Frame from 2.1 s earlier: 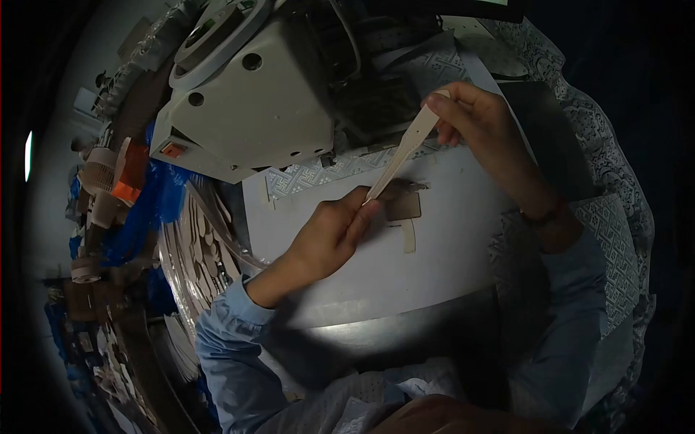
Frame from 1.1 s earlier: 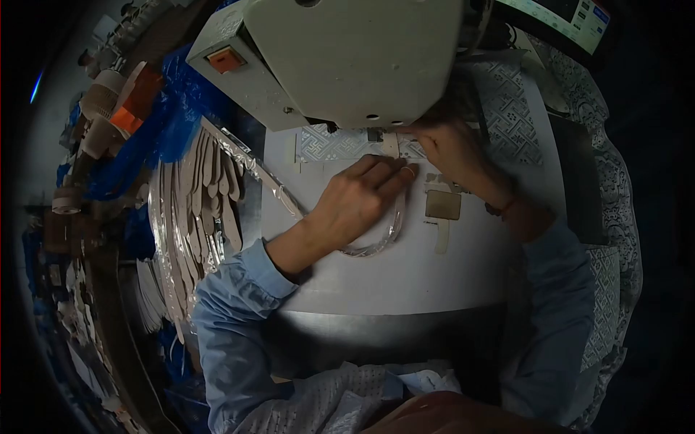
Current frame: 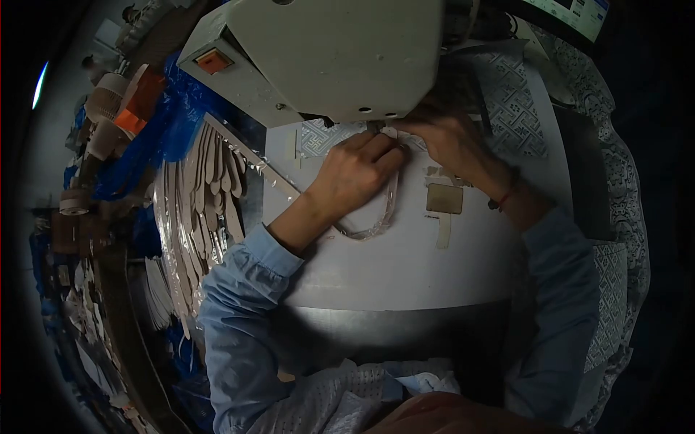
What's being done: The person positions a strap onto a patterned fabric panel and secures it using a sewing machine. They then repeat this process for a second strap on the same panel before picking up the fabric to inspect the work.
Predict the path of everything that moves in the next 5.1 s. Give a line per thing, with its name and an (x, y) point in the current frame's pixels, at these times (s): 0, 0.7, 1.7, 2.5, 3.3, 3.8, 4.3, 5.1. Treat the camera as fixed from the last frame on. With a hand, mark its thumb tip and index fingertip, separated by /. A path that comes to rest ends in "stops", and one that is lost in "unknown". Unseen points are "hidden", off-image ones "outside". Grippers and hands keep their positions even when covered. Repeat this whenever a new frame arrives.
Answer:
beige leather handle strap: (353, 234) (346, 245) (344, 246) (342, 258) (336, 248) (334, 254) (334, 254) (309, 251)
silver patterned fabric panel: (500, 98) (500, 98) (500, 98) (500, 98) (500, 98) (500, 98) (493, 85) (395, 140)
left hand: (385, 163)/(394, 157) (385, 176)/(400, 154) (377, 179)/(390, 155) (375, 191)/(388, 173) (368, 184)/(377, 168) (288, 176)/(298, 157) (300, 105)/(302, 87) (271, 115)/(265, 104)
right hand: (418, 126)/(397, 121) (419, 112)/(399, 107) (417, 142)/(402, 136) (420, 160)/(401, 153) (422, 180)/(401, 166) (510, 77)/(514, 70) (522, 39)/(516, 39) (467, 41)/(472, 41)

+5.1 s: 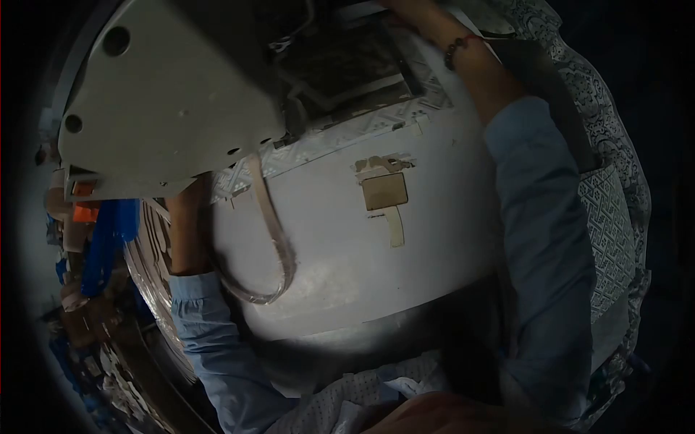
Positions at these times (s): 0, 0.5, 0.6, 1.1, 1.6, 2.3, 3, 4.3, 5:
beige leather handle strap: (258, 298) (235, 306) (233, 309) (233, 309) (233, 309) (233, 309) (233, 309) (242, 261) (305, 313)
silver patterned fabric panel: (315, 144) (293, 154) (288, 157) (293, 155) (294, 155) (283, 156) (261, 161) stops
left hand: (200, 159)/(190, 151) (171, 168)/(165, 159) (168, 168)/(160, 159) (171, 171)/(159, 157) (175, 172)/(163, 157) (172, 179)/(168, 167) (184, 179)/(171, 153) (251, 301)/(264, 273) (309, 340)/(312, 296)
right hand: (369, 4)/(377, 1) (392, 38)/(393, 21) (417, 89)/(415, 63) (409, 173)/(401, 133) (408, 172)/(404, 131) (414, 168)/(407, 130) (415, 162)/(402, 127) (398, 218)/(374, 185) (474, 184)/(457, 165)

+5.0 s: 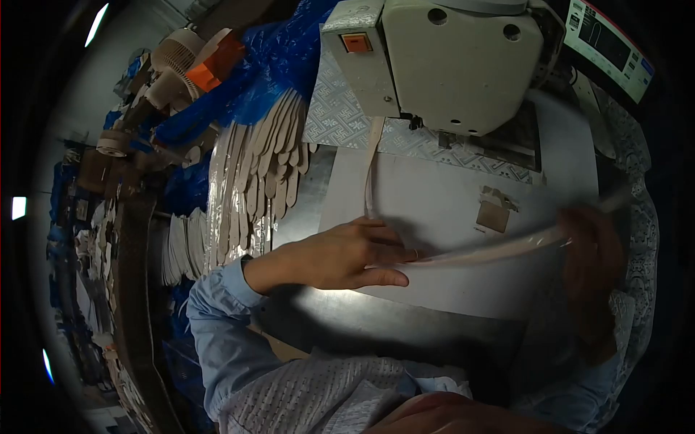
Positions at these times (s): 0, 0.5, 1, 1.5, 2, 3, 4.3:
beige leather handle strap: (418, 263) (424, 313) (410, 313) (434, 262) (380, 308) (372, 299) (378, 303)
left hand: (402, 288)/(413, 258) (561, 176)/(571, 159) (520, 234)/(530, 239) (442, 274)/(449, 253) (450, 200)/(476, 188) (448, 172)/(469, 164) (439, 186)/(458, 169)
right hand: (566, 229)/(565, 212) (512, 270)/(509, 256) (451, 301)/(439, 302) (568, 140)/(559, 130) (477, 142)/(475, 130) (479, 149)/(463, 141) (484, 166)/(464, 157)

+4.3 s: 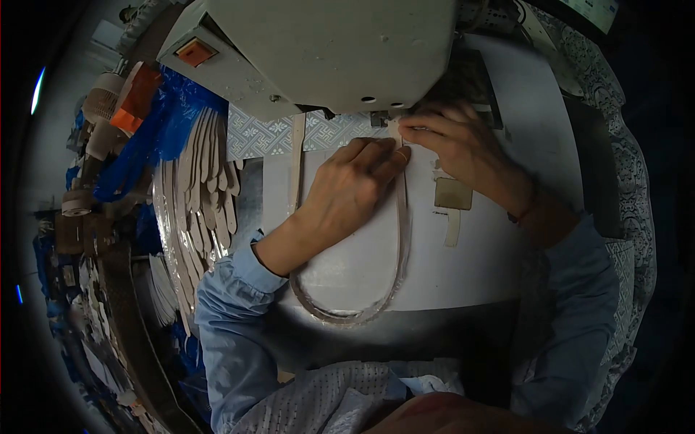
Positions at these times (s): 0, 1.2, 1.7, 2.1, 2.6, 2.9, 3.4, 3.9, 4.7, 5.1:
beige leather handle strap: (344, 319) (344, 342) (346, 317) (346, 319) (346, 319) (334, 313) (220, 375) (173, 330) (183, 320) (184, 326)
silver patterned fabric panel: (331, 130) (331, 130) (331, 130) (331, 130) (331, 130) (330, 125) (268, 254) (330, 315) (343, 328) (343, 328)
left hand: (381, 175)/(400, 149) (370, 198)/(384, 180) (367, 200)/(383, 179) (323, 222)/(314, 159) (270, 136)/(266, 112) (299, 119)/(292, 104) (201, 289)/(200, 268) (268, 282)/(268, 263) (302, 369)/(295, 360) (303, 369)/(297, 360)
right hand: (433, 137)/(406, 132) (423, 180)/(401, 168) (422, 193)/(405, 183) (426, 202)/(408, 185) (421, 193)/(414, 159) (431, 187)/(433, 175) (438, 202)/(440, 195) (316, 329)/(310, 326) (296, 339)/(298, 336) (299, 340)/(299, 337)

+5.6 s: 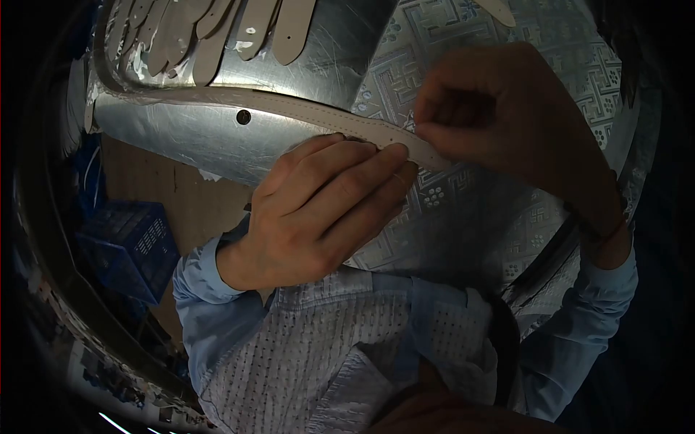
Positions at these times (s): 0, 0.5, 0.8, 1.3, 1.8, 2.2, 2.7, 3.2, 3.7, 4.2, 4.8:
beige leather handle strap: (102, 63) (101, 70) (100, 71) (101, 39) (101, 39) (192, 87) (125, 75) (283, 148) (88, 147) hidden hidden
silver patterned fabric panel: (505, 146) (505, 146) (505, 146) (505, 146) (505, 146) (485, 111) (520, 93) (550, 154) (559, 119) (569, 133) (538, 74)
left hand: (381, 198)/(399, 174) (379, 201)/(397, 176) (377, 201)/(397, 175) (351, 223)/(360, 188) (365, 7)/outside outside outside (543, 43)/(535, 20) unknown
right hand: (417, 134)/(427, 122) (416, 142)/(430, 129) (415, 135)/(426, 127) (528, 181)/(525, 167) (525, 187)/(531, 172) (523, 188)/(530, 174) (525, 190)/(532, 175) (534, 221)/(541, 212) (515, 215)/(517, 213) (595, 210)/(604, 207) (576, 191)/(595, 159)

